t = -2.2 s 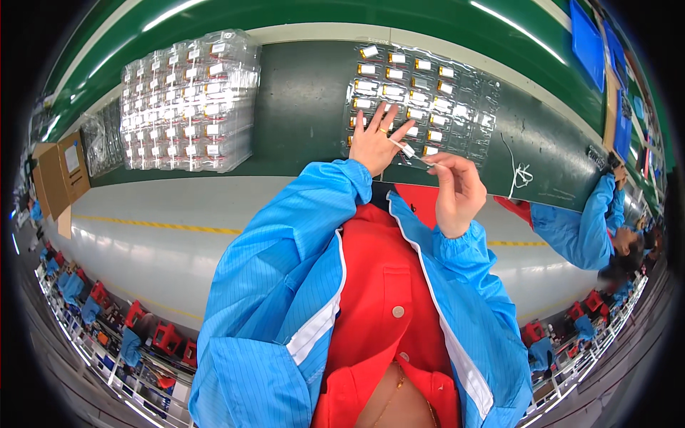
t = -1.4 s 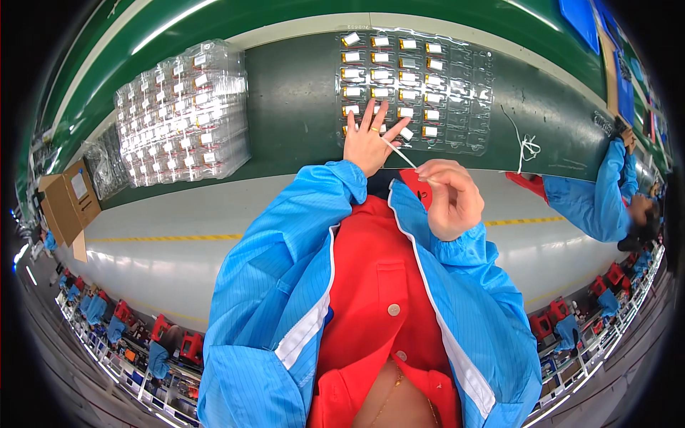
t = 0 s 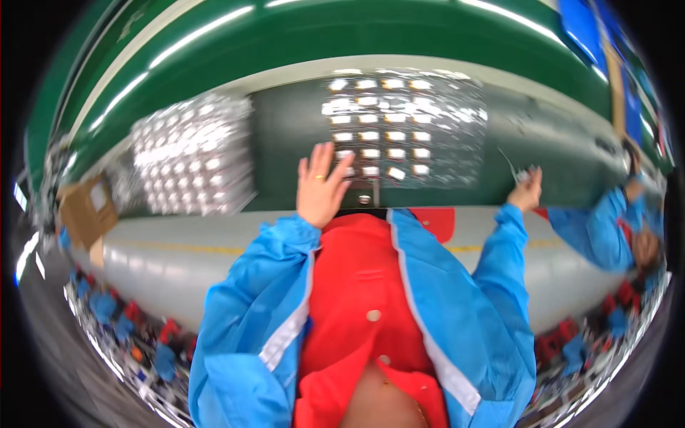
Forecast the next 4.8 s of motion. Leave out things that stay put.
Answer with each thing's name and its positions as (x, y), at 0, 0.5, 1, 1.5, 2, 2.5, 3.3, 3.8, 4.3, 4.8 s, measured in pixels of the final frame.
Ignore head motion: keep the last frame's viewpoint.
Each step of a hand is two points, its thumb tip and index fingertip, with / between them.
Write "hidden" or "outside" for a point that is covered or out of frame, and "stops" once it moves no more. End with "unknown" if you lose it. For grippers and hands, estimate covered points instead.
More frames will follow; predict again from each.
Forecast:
clear plastic tray of batteries: (180, 156) (180, 156) (180, 156) (180, 156) (180, 156) (180, 156) (214, 143) (203, 148) (199, 151) (189, 158)
white tape strip: (521, 178) (523, 196) (495, 177) (545, 202) (528, 168) (520, 182) stops
left hand: (344, 182)/(349, 155) (319, 181)/(309, 150) (156, 162)/(154, 156) (148, 150)/(151, 142) (158, 167)/(156, 153) (146, 178)/(144, 168) (169, 141)/(179, 140) (168, 148)/(167, 139) (166, 148)/(165, 137) (155, 155)/(153, 144)
right hand: (526, 176)/(535, 168) (538, 187)/(545, 180) (539, 161)/(546, 152) (570, 218)/(582, 224) (517, 176)/(520, 175) (531, 197)/(536, 197) (267, 150)/(289, 119) (267, 156)/(293, 121) (277, 156)/(288, 124) (284, 160)/(296, 128)

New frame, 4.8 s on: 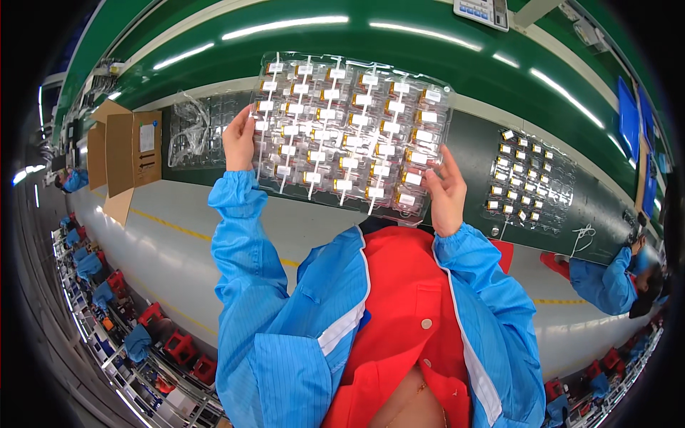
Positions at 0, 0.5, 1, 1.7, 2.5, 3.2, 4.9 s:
clear plastic tray of batteries: (345, 131) (396, 137) (403, 141) (412, 151) (419, 147) (411, 144) (410, 146)
white tape strip: (385, 144) (385, 144) (385, 144) (385, 144) (385, 144) (385, 144) (444, 131)
left hand: (252, 119)/(252, 106) (297, 127)/(297, 112) (315, 126)/(311, 109) (334, 145)/(333, 128) (349, 135)/(342, 117) (346, 137)/(341, 119) (466, 158)/(465, 136)
right hand: (429, 173)/(441, 148) (473, 182)/(479, 156) (460, 178)/(466, 160) (484, 184)/(492, 167) (485, 181)/(495, 167) (477, 166)/(483, 155) (455, 146)/(456, 146)

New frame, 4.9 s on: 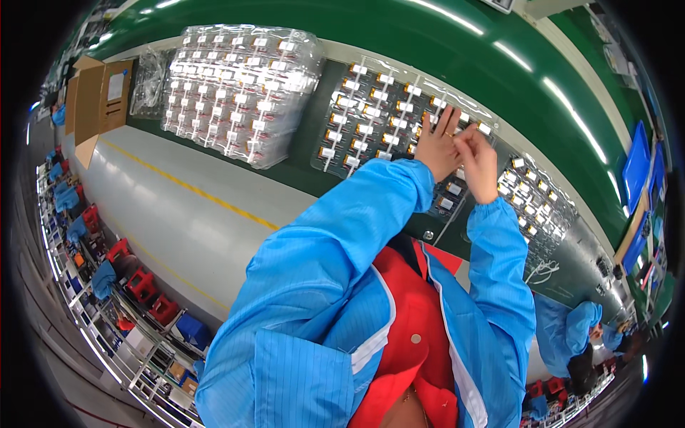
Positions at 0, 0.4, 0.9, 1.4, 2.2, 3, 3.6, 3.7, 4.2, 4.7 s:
white tape strip: (449, 126) (457, 148) (454, 184) (437, 220) (446, 242) (452, 305) (436, 236) (443, 235) (450, 231) (448, 233)
left hand: (463, 155)/(467, 130) (455, 179)/(454, 148) (450, 186)/(457, 154) (440, 200)/(448, 168) (432, 209)/(448, 184) (421, 215)/(444, 202) (406, 194)/(428, 178) unknown
right hand: (456, 142)/(456, 142) (461, 143)/(459, 141) (462, 178)/(462, 176) (442, 237)/(445, 237) (469, 271)/(470, 273) (452, 315)/(455, 317) (445, 235)/(447, 233) (444, 232)/(447, 230) (448, 230)/(455, 223) (463, 181)/(475, 170)

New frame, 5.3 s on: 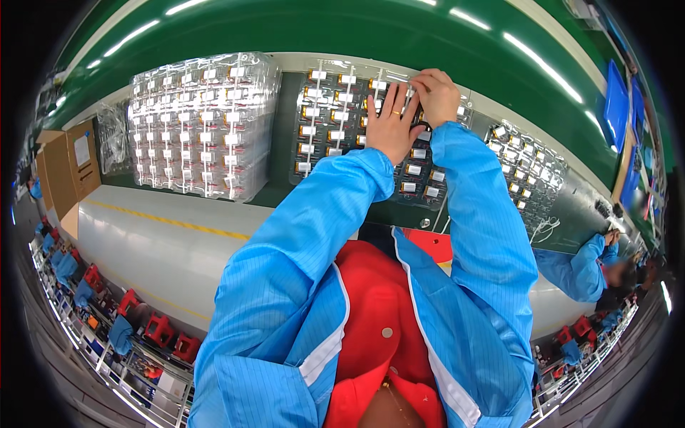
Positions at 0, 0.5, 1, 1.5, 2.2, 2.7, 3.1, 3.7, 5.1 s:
white tape strip: (411, 86) (399, 133) (413, 142) (405, 145) (408, 181) (411, 201) (393, 237) (437, 267) hidden
left hand: (422, 128)/(416, 96) (418, 130)/(420, 97) (415, 165)/(417, 135) (415, 152)/(423, 126) (410, 174)/(416, 146) (407, 191)/(418, 165) (402, 193)/(416, 169) (395, 202)/(417, 190) (392, 112)/(392, 83)
right hand: (415, 83)/(415, 81) (402, 138)/(402, 133) (423, 139)/(424, 137) (417, 147)/(418, 142) (420, 180)/(421, 176) (437, 217)/(437, 215) (405, 284)/(407, 286) (466, 301)/(467, 304) (405, 86)/(408, 75)

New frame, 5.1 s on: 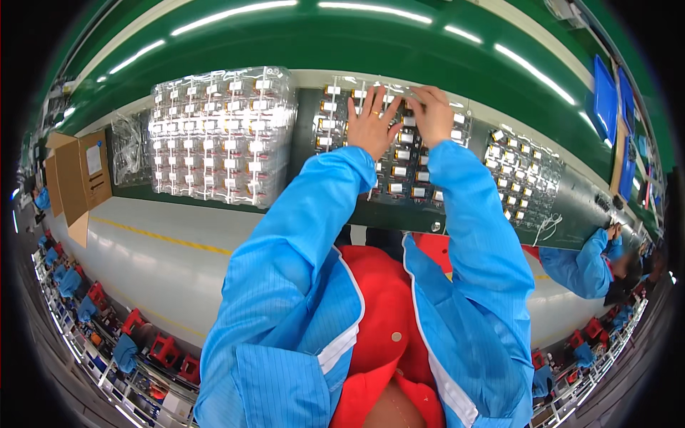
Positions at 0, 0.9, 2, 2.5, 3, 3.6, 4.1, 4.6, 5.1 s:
white tape strip: hidden hidden hidden hidden hidden (387, 117) (391, 126) (379, 156) (394, 169)
left hand: (402, 126)/(401, 99) (404, 133)/(400, 105) (402, 133)/(399, 113) (400, 133)/(403, 112) (400, 133)/(400, 111) (394, 133)/(399, 107) (399, 142)/(400, 113) (398, 155)/(397, 125) (397, 183)/(395, 152)
right hand: (413, 102)/(416, 91) (398, 96)/(398, 93) (400, 112)/(400, 111) (400, 106)/(401, 104) (394, 110)/(394, 107) (382, 117)/(385, 115) (396, 126)/(396, 125) (382, 165)/(382, 162) (403, 174)/(405, 164)

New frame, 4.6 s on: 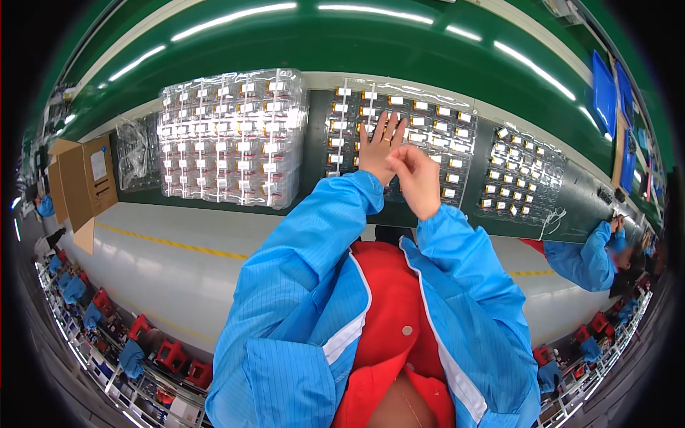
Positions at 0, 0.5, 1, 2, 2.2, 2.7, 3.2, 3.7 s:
white tape strip: (390, 153) (405, 164) (400, 204) (410, 233) (419, 242) (468, 258) (463, 215) hidden
left hand: (406, 152)/(404, 122) (406, 180)/(403, 149) (407, 179)/(410, 152) (400, 197)/(413, 179) (397, 204)/(416, 191) (393, 199)/(412, 183) (388, 197)/(407, 180) (383, 179)/(393, 156)
right hand: (392, 162)/(392, 159) (414, 169)/(415, 160) (412, 235)/(410, 230) (437, 277)/(439, 279) (451, 287)/(457, 286) (469, 249)/(471, 245) (463, 218)/(470, 206) (463, 227)/(469, 211)

